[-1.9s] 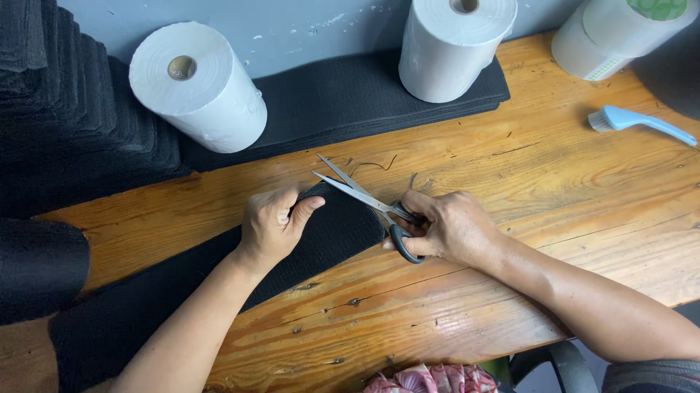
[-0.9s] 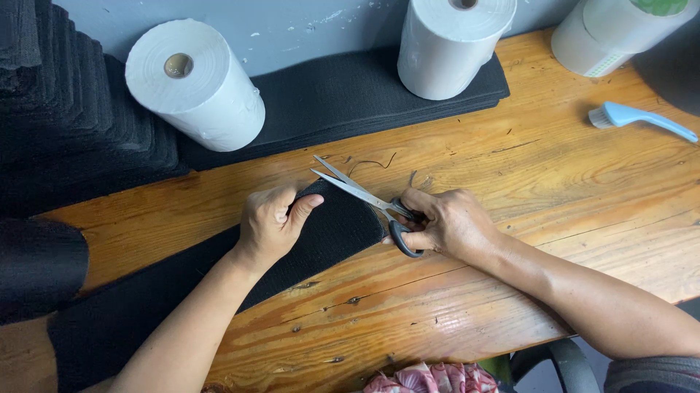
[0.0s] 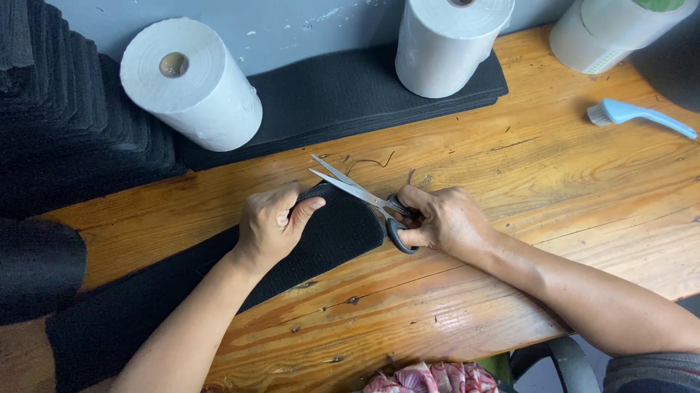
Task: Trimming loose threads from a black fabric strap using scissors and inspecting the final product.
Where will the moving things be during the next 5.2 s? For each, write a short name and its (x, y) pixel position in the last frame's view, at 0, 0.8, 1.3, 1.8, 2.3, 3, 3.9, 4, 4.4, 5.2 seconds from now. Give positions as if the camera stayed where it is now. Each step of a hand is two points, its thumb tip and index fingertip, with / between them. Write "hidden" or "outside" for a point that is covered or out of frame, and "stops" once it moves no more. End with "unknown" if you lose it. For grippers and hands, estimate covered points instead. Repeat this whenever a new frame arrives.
black-handled scissors: (375, 200) (372, 199) (371, 198) (370, 197) (368, 195) (368, 195) (369, 189) (379, 185) (393, 176) (367, 192)
left hand: (316, 198)/(305, 204) (321, 200)/(304, 210) (325, 203)/(306, 215) (323, 202)/(311, 209) (329, 204)/(308, 215) (328, 203)/(305, 218) (332, 203)/(304, 221) (330, 202)/(305, 218) (313, 187)/(292, 207) (316, 193)/(303, 201)
right hand: (392, 235)/(410, 215) (391, 233)/(407, 211) (389, 233)/(407, 211) (386, 235)/(405, 211) (387, 232)/(406, 213) (388, 230)/(404, 210) (390, 216)/(409, 202) (390, 213)/(407, 198) (387, 210)/(400, 201) (377, 228)/(387, 220)

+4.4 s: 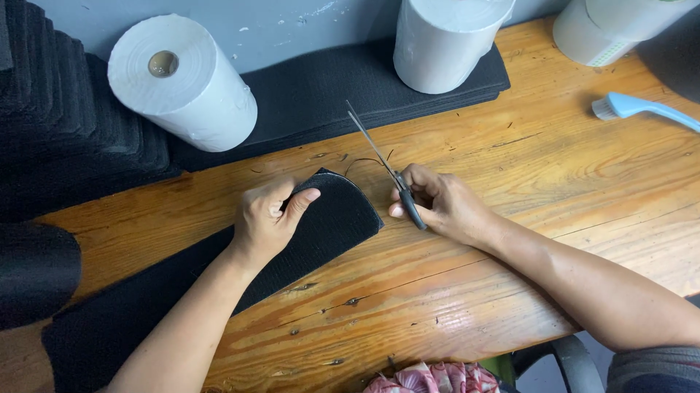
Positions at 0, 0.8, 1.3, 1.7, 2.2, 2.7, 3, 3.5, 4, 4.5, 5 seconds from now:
black-handled scissors: (393, 176) (365, 192) (379, 192) (377, 192) (376, 194) (404, 161) (386, 181) (381, 190) (378, 192) (377, 194) (394, 182)
left hand: (311, 188)/(289, 208) (314, 194)/(301, 202) (323, 190)/(297, 208) stops
right hand: (386, 211)/(400, 200) (376, 229)/(386, 221) (375, 228)/(387, 225) (375, 228)/(386, 226) (377, 231)/(387, 227) (395, 195)/(403, 199) (387, 216)/(392, 217) (379, 231)/(391, 228) (383, 236)/(392, 230) (386, 236)/(395, 229) (395, 221)/(407, 216)

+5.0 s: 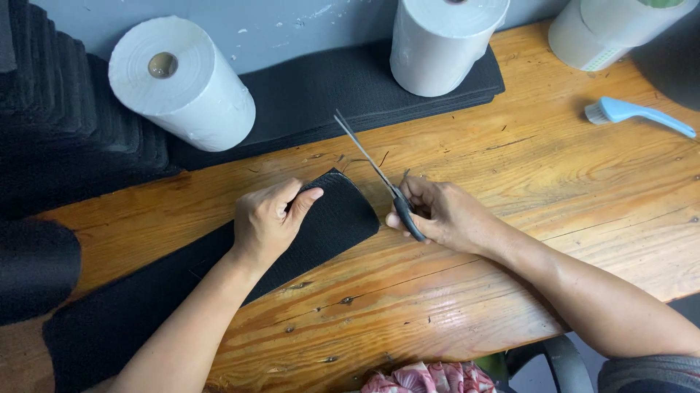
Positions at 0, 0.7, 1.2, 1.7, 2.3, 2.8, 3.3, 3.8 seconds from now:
left hand: (318, 188)/(292, 211) (318, 188)/(289, 211) (323, 197)/(308, 207) (327, 198)/(313, 207) (329, 200)/(308, 212) (332, 198)/(309, 216) stops
right hand: (389, 222)/(401, 217) (384, 225)/(398, 220) (394, 224)/(409, 212) (402, 227)/(417, 198) (407, 226)/(419, 197) (401, 230)/(421, 198) stops

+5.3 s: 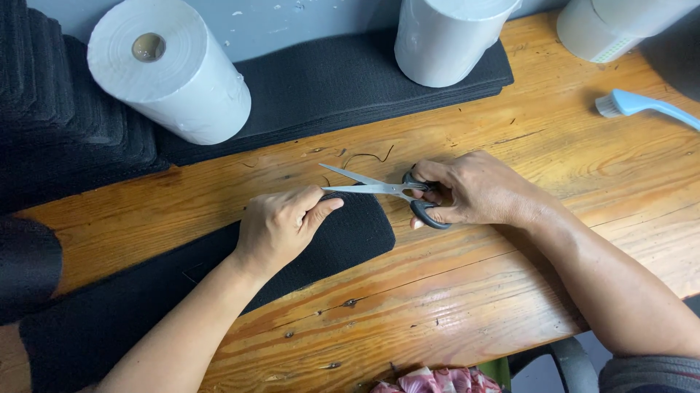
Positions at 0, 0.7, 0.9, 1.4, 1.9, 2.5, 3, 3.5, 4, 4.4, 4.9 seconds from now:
black-handled scissors: (392, 189) (390, 189) (390, 188) (388, 186) (388, 188) (392, 183) (399, 164) (400, 170) (401, 179) (397, 189) (394, 187)
left hand: (336, 200)/(313, 213) (337, 199)/(314, 211) (336, 199)/(319, 207) (336, 199)/(322, 203) (336, 198)/(318, 207) (338, 201)/(313, 213) (334, 198)/(320, 207) (334, 198)/(319, 204) (335, 198)/(319, 203) (334, 198)/(321, 202) (336, 196)/(312, 211)
right hand: (416, 224)/(426, 191) (411, 226)/(424, 191) (411, 223)/(426, 192) (412, 221)/(423, 192) (411, 222)/(424, 190) (411, 213)/(423, 191) (413, 200)/(428, 177) (416, 204)/(427, 179) (419, 213)/(427, 186) (421, 223)/(424, 188) (421, 220)/(414, 179)

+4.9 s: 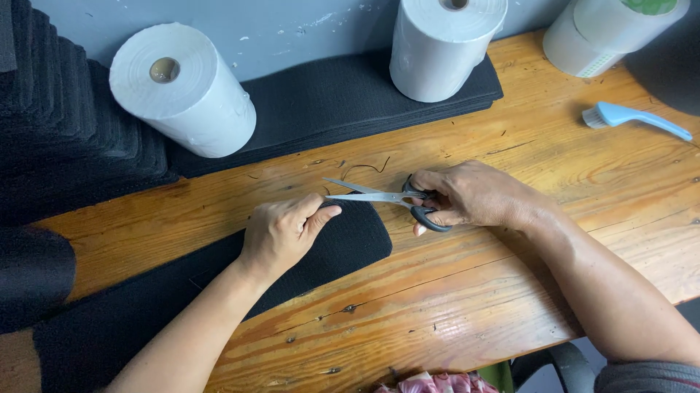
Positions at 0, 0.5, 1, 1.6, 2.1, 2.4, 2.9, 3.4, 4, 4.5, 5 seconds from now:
right hand: (417, 228)/(410, 189) (415, 229)/(412, 193) (414, 229)/(416, 196) (413, 228)/(416, 197) (409, 230)/(419, 200) stops

